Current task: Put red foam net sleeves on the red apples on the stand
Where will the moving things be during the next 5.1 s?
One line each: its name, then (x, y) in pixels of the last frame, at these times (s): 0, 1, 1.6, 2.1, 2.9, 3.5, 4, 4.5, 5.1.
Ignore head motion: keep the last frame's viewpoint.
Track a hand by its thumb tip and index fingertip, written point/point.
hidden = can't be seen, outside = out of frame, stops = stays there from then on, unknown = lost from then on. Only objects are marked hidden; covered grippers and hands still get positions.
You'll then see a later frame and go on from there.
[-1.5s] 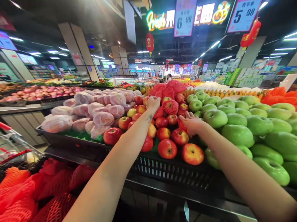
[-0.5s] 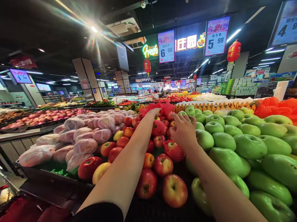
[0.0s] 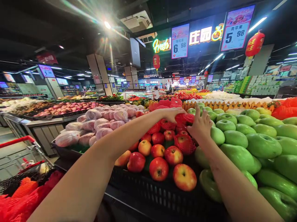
red foam net sleeve: (184, 119) (169, 118) (168, 133) (170, 129) (178, 121) (174, 125) (167, 125) (169, 124) (173, 122)
red apple: (158, 151) (158, 151) (158, 151) (158, 151) (160, 137) (165, 127) (165, 125) (168, 125) (173, 122)
left hand: (175, 122)/(187, 114) (166, 118)/(162, 92) (165, 127)/(165, 103) (160, 114)/(160, 109) (161, 146)/(166, 135) (170, 119)/(173, 122) (164, 113)/(172, 120) (162, 111)/(173, 121) (168, 121)/(170, 118)
right hand: (189, 125)/(195, 105) (184, 111)/(182, 108) (162, 144)/(161, 124) (176, 129)/(175, 132) (175, 126)/(179, 125) unknown

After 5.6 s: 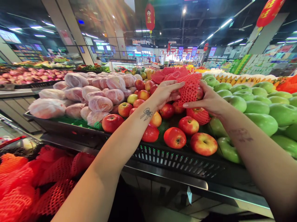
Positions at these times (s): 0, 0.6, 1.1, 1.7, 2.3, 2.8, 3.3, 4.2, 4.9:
red foam net sleeve: (189, 89) (189, 90) (177, 110) (169, 118) (167, 119) stops
red apple: (194, 91) (189, 90) (177, 110) (169, 118) (167, 119) stops
red foam net sleeve: hidden hidden hidden hidden hidden (195, 92) (194, 94) hidden (204, 98)
red apple: hidden hidden hidden hidden hidden (177, 107) (180, 107) (191, 93) (187, 90)
left hand: (187, 81)/(180, 87) (188, 105)/(194, 80) (178, 74)/(173, 82) (170, 60)/(171, 76) (170, 65)/(170, 78) (180, 86)/(174, 93) (177, 116)/(176, 116) (189, 87)/(184, 87) (187, 79)/(192, 81)
right hand: (182, 106)/(186, 81) (184, 97)/(189, 82) (173, 120)/(175, 102) (167, 129)/(163, 111) (169, 120)/(172, 116) (178, 106)/(181, 106) (190, 93)/(189, 89) unknown

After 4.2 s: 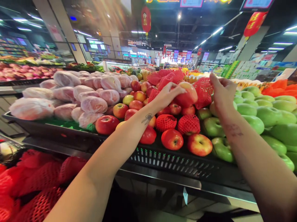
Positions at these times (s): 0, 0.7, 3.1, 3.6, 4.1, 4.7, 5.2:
red foam net sleeve: hidden (199, 100) (195, 98) (195, 98) (196, 95) (186, 102) (182, 96)
red apple: (187, 95) (183, 93) (178, 86) (179, 87) (178, 84) (178, 80) (175, 87)
left hand: (185, 89)/(180, 90) (183, 82)/(188, 83) (177, 72)/(178, 77) (180, 75)/(182, 80) unknown

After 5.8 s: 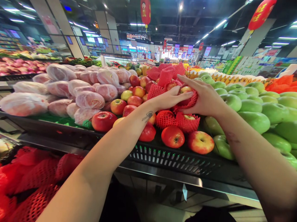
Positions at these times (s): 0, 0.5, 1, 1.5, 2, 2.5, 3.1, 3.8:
red foam net sleeve: (188, 101) (196, 99) (191, 108) (195, 107) (196, 110) (194, 113) stops
red apple: (186, 94) (191, 104) (190, 103) (193, 103) (194, 106) (193, 110) (197, 110) (197, 110)
red foam net sleeve: hidden hidden (180, 79) (180, 79) (180, 79) (175, 79) (183, 86) (187, 89)
left hand: (193, 93)/(190, 90) (190, 100)/(181, 106) (165, 70)/(167, 77) (178, 111)/(179, 87) (176, 117)/(179, 83) (176, 99)/(180, 76) (177, 92)/(181, 84) (190, 101)/(185, 102)
right hand: (180, 109)/(174, 77) (188, 93)/(200, 85) (177, 103)/(187, 101) (188, 101)/(197, 100) (187, 107)/(193, 102) (183, 106)/(189, 103) (206, 76)/(198, 76) (190, 82)/(192, 84)

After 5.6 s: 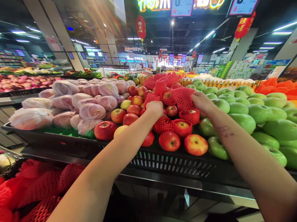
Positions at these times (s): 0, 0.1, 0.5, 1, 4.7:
red foam net sleeve: (183, 98) (183, 99) (185, 100) (184, 100) (177, 91)
red apple: hidden hidden (162, 108) (167, 104) (174, 94)
left hand: (166, 116)/(160, 109) (167, 117)/(160, 110) (165, 114)/(160, 106) (170, 102)/(165, 98) (176, 86)/(176, 89)
right hand: (182, 95)/(184, 96) (180, 94)/(180, 98) (180, 100)/(177, 95) (178, 105)/(178, 100) (177, 97)/(180, 91)

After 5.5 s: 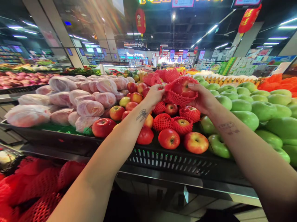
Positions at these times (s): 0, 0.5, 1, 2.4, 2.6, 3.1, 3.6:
red foam net sleeve: (181, 92) (178, 89) hidden (134, 83) (133, 82) (132, 83) (132, 85)
red apple: (184, 89) (179, 86) hidden (133, 85) (132, 84) (131, 85) (133, 86)
red foam net sleeve: hidden hidden (194, 97) (187, 98) (191, 101) (193, 95) (180, 90)
left hand: (170, 91)/(166, 90) (179, 102)/(183, 77) unknown
right hand: (185, 85)/(183, 85) (187, 75)/(179, 86) (191, 91)/(194, 82) (185, 100)/(185, 98) (191, 99)/(196, 100) (199, 94)/(191, 94) (185, 96)/(184, 96)

